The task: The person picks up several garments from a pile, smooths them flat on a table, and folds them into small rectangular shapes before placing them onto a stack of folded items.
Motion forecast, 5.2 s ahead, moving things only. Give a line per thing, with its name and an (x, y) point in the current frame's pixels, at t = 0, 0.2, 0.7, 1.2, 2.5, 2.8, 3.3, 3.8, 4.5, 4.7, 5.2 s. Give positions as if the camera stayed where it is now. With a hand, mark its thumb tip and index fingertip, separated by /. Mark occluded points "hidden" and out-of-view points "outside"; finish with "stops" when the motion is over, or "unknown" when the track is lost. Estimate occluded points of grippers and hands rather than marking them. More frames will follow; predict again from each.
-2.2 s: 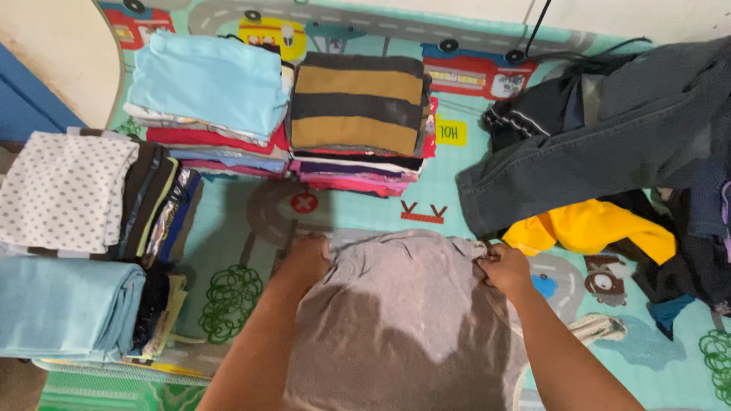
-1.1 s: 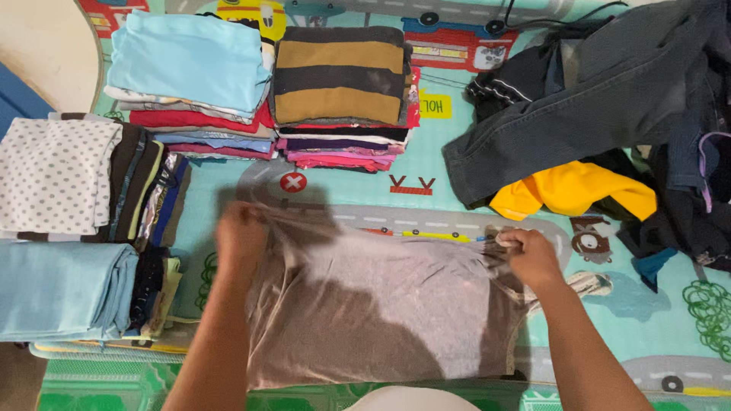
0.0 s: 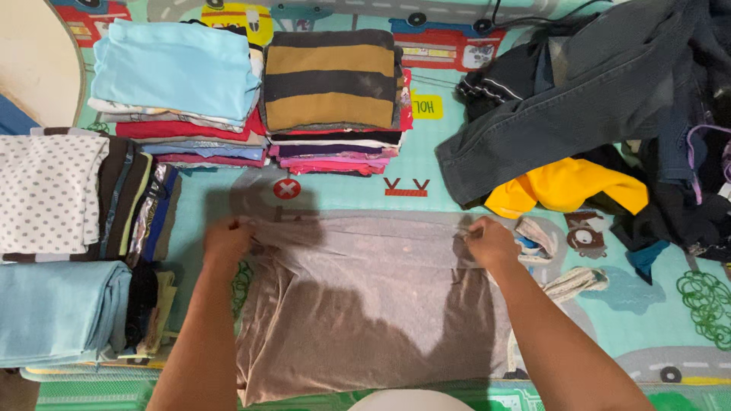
grey-pink tank top with cream trim: (383, 303) (382, 304) (379, 282) (381, 283) (382, 277) (377, 275) (384, 273) (374, 276) (384, 274) (388, 276) (381, 266)
left hand: (251, 226)/(249, 230) (254, 228)/(248, 237) (230, 173)/(230, 185) (253, 189)/(246, 181) (243, 271)/(238, 275) (244, 281)/(222, 282) (337, 306)/(325, 273) (356, 305)/(345, 265) (430, 331)/(425, 294) (430, 332)/(424, 294) (318, 329)/(301, 299)
right hand: (467, 241)/(474, 233) (468, 239)/(476, 219) (491, 191)/(493, 193) (463, 204)/(489, 174) (418, 293)/(440, 246) (419, 297)/(446, 242) (428, 320)/(437, 274) (560, 286)/(563, 263) (524, 277)/(521, 246) (537, 260)/(576, 227) (457, 328)/(457, 280)

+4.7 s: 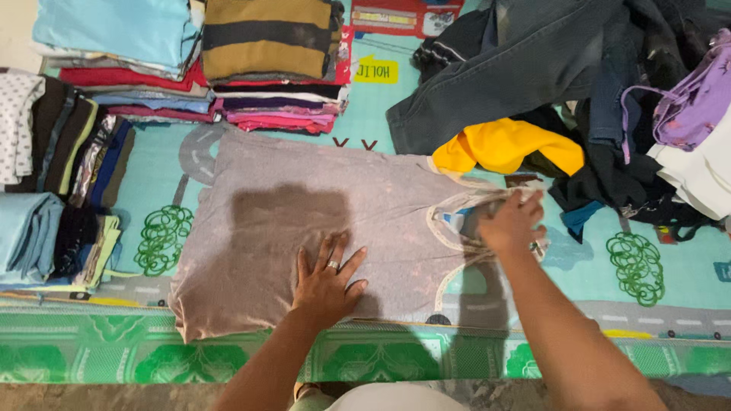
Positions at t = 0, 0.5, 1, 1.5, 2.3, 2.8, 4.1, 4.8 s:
grey-pink tank top with cream trim: (331, 234) (322, 224) (318, 223) (337, 209) (339, 208) (336, 203) (334, 206) (329, 233)
left hand: (363, 284)/(362, 251) (260, 282)/(243, 253) (176, 291)/(159, 300) (180, 243)/(187, 239) (207, 214)/(199, 224) (214, 209)/(197, 201) (225, 261)/(238, 246) (297, 256)/(291, 223)
right hand: (478, 224)/(517, 192) (391, 282)/(396, 238) (408, 301)/(400, 284) (433, 229)/(426, 224) (438, 217)/(442, 227) (434, 214)/(447, 201) (438, 257)/(425, 240) (367, 277)/(362, 243)

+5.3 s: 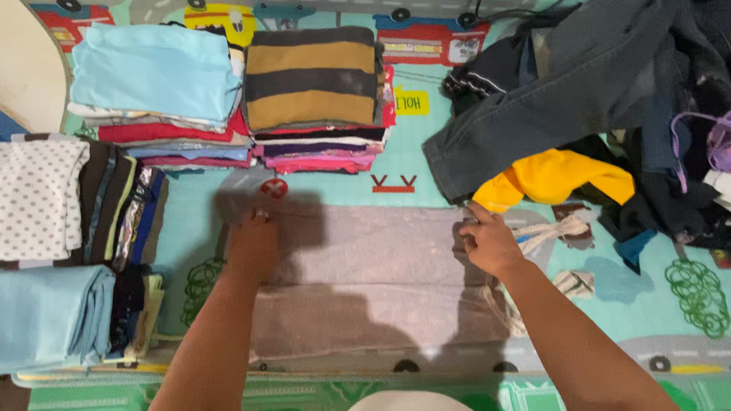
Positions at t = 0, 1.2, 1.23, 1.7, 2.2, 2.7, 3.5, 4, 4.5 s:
grey-pink tank top with cream trim: (377, 280) (371, 286) (371, 287) (373, 284) (379, 284) (349, 280) (345, 281) (328, 278) (329, 281)
left hand: (269, 235)/(268, 226) (232, 261)/(232, 257) (232, 263)/(232, 259) (232, 269)/(236, 262) (263, 253)/(250, 249) (302, 256)/(283, 226) (305, 262)/(292, 232) (375, 270)/(361, 239) (374, 272)/(362, 242)
right hand: (471, 241)/(465, 231) (489, 257)/(484, 250) (489, 258)/(484, 251) (472, 285)/(468, 266) (406, 295)/(402, 261) (382, 289)/(385, 252) (466, 282)/(461, 259) (532, 293)/(539, 284) (538, 265)/(532, 246)

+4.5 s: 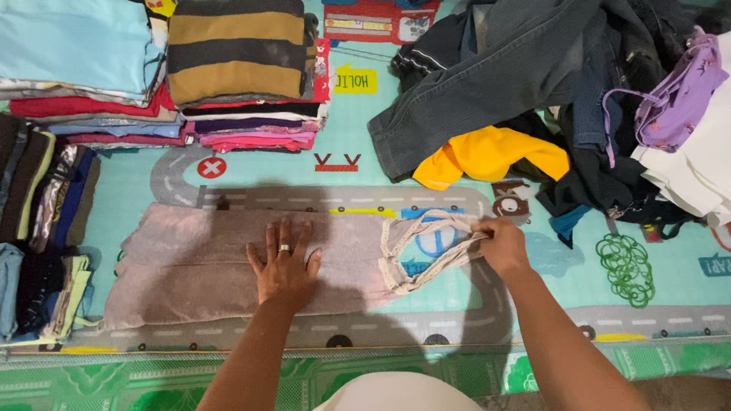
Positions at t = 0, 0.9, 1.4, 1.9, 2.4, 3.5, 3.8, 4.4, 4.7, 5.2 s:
grey-pink tank top with cream trim: (274, 263) (265, 260) (266, 263) (263, 262) (324, 253) (343, 254) (353, 255) (368, 260) (372, 258) (395, 254)
left hand: (318, 252)/(307, 223) (309, 253)/(298, 218) (325, 283)/(328, 249) (327, 277)/(331, 244) (376, 267)/(378, 233) (231, 244)/(204, 229) (256, 231)/(241, 209) (287, 264)/(264, 244) (306, 264)/(295, 248) (381, 264)/(373, 219)
right hand: (483, 244)/(477, 226) (363, 242)/(362, 207) (386, 247)/(423, 224) (388, 244)/(403, 236) (451, 239)/(465, 215) (311, 283)/(322, 244) (339, 227)/(329, 230) (342, 256)/(331, 227) (316, 255)/(327, 240) (399, 223)/(387, 222)

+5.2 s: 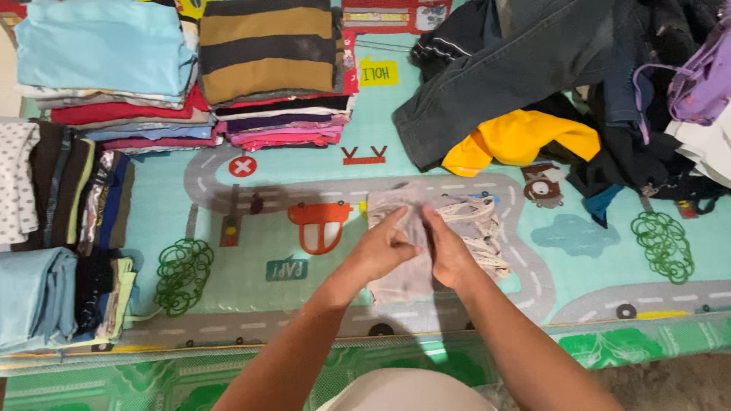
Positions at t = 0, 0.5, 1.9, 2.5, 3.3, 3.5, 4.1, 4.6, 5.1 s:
grey-pink tank top with cream trim: (425, 242) (426, 245) (426, 239) (425, 242) (427, 247) (421, 260) (376, 248) (379, 251) (381, 252)
left hand: (412, 252)/(401, 209) (384, 266)/(368, 233) (416, 294)/(419, 261) (394, 261)/(376, 237) (429, 272)/(423, 225) (387, 277)/(362, 256) (356, 239)/(349, 221) (381, 263)/(358, 225) (384, 264)/(361, 228)
right hand: (428, 211)/(414, 211) (439, 241)/(439, 218) (438, 218)/(448, 207) (432, 241)/(438, 210) (464, 198)/(450, 206) (457, 221)/(471, 198) (415, 234)/(426, 238) (441, 213)/(450, 219) (400, 240)/(394, 223)

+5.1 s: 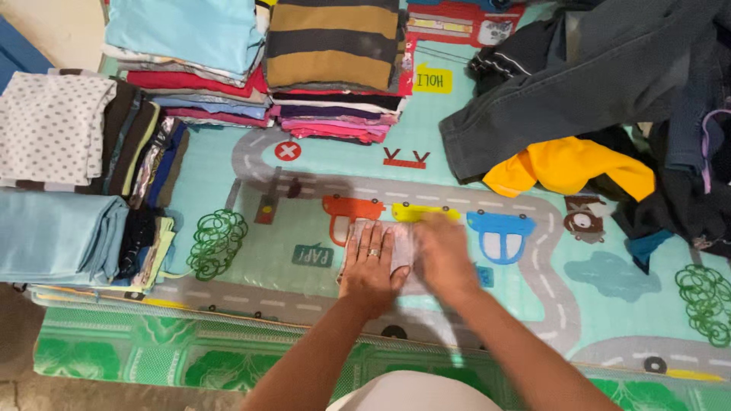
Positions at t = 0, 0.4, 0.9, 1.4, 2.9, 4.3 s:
grey-pink tank top with cream trim: (402, 258) (398, 257) (398, 258) (394, 257) (352, 241) (166, 145)
left hand: (404, 270)/(386, 231) (385, 264)/(367, 230) (354, 264)/(333, 257) (350, 263)/(338, 249) (308, 231)/(291, 212) (112, 152)/(134, 113)
right hand: (424, 249)/(419, 231) (421, 256)/(436, 222) (431, 275)/(459, 285) (450, 250)/(459, 231) (409, 224)/(431, 213) (197, 141)/(210, 103)

